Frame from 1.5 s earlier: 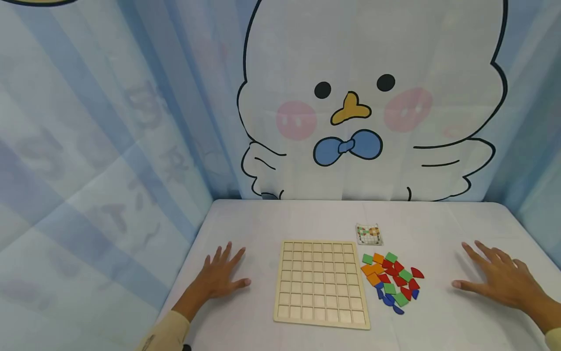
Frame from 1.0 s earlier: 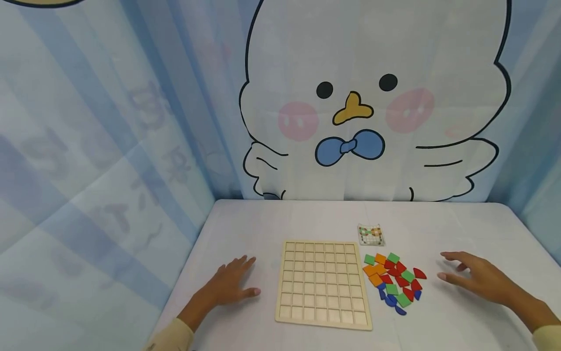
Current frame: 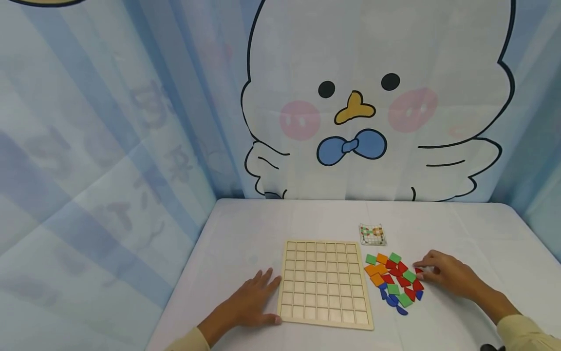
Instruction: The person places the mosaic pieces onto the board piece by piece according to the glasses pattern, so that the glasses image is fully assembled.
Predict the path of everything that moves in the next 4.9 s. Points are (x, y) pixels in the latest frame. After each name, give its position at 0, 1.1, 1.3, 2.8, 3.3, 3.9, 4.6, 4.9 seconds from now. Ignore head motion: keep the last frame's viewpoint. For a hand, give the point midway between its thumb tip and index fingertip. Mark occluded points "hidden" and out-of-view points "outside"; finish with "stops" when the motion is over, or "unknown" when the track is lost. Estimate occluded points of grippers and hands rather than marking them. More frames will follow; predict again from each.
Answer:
red quarter-circle mosaic piece: (419, 271) (422, 270) (423, 269) (399, 256) (371, 253) (355, 257) stops
right hand: (415, 272) (415, 272) (414, 270) (392, 256) (367, 253) (356, 257) stops

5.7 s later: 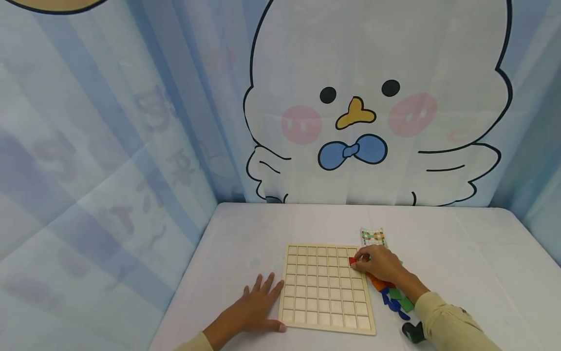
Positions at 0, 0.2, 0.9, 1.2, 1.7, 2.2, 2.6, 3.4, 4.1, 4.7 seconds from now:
orange square mosaic piece: (383, 263) (383, 263) (383, 263) (383, 263) (383, 263) (382, 263) (383, 260) (380, 259) (371, 258) (363, 258)
right hand: (354, 262) (354, 262) (357, 256) (372, 249) (380, 259) (378, 261) (377, 260) (374, 258) (369, 255) (362, 258)

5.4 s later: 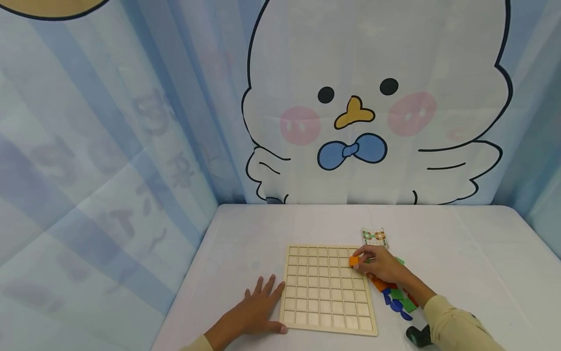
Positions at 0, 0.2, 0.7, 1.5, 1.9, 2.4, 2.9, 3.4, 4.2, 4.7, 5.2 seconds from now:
right hand: (354, 260) (352, 260) (348, 259) (345, 260) (345, 261) (351, 250) (372, 249) (395, 261) (401, 269) (402, 271) (398, 267)

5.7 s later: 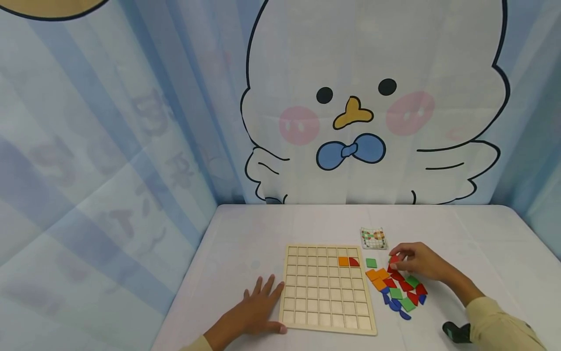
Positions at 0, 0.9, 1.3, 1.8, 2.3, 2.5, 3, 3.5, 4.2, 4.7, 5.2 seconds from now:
red quarter-circle mosaic piece: (394, 259) (366, 257) (355, 258) (345, 258) (339, 259) (337, 259) stops
right hand: (389, 262) (364, 257) (354, 257) (345, 256) (339, 258) (337, 258) (336, 259) (334, 260) (335, 260) (337, 256) (362, 258)

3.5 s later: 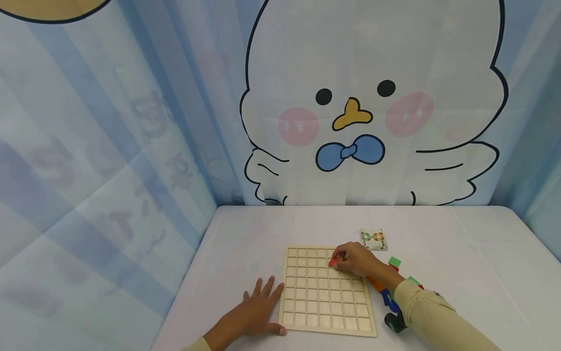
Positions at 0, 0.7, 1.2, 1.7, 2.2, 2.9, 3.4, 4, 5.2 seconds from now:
orange square mosaic piece: (382, 275) (382, 275) (382, 275) (382, 275) (382, 275) (381, 273) (382, 272) (377, 265) (357, 268)
right hand: (333, 261) (335, 261) (336, 257) (362, 259) (379, 271) (378, 271) (380, 273) (371, 263) (355, 266)

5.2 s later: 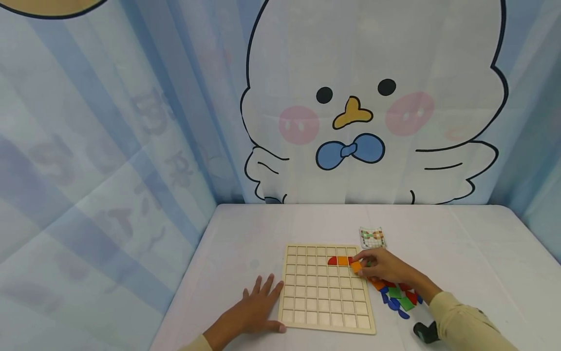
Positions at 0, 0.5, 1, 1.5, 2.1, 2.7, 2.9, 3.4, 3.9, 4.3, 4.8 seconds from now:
orange square mosaic piece: (357, 266) (347, 267) (341, 270) (339, 269) (337, 270) stops
right hand: (354, 265) (347, 267) (342, 269) (340, 269) (338, 270) (336, 271) (335, 270) (336, 271) (338, 269) (356, 259) (374, 257)

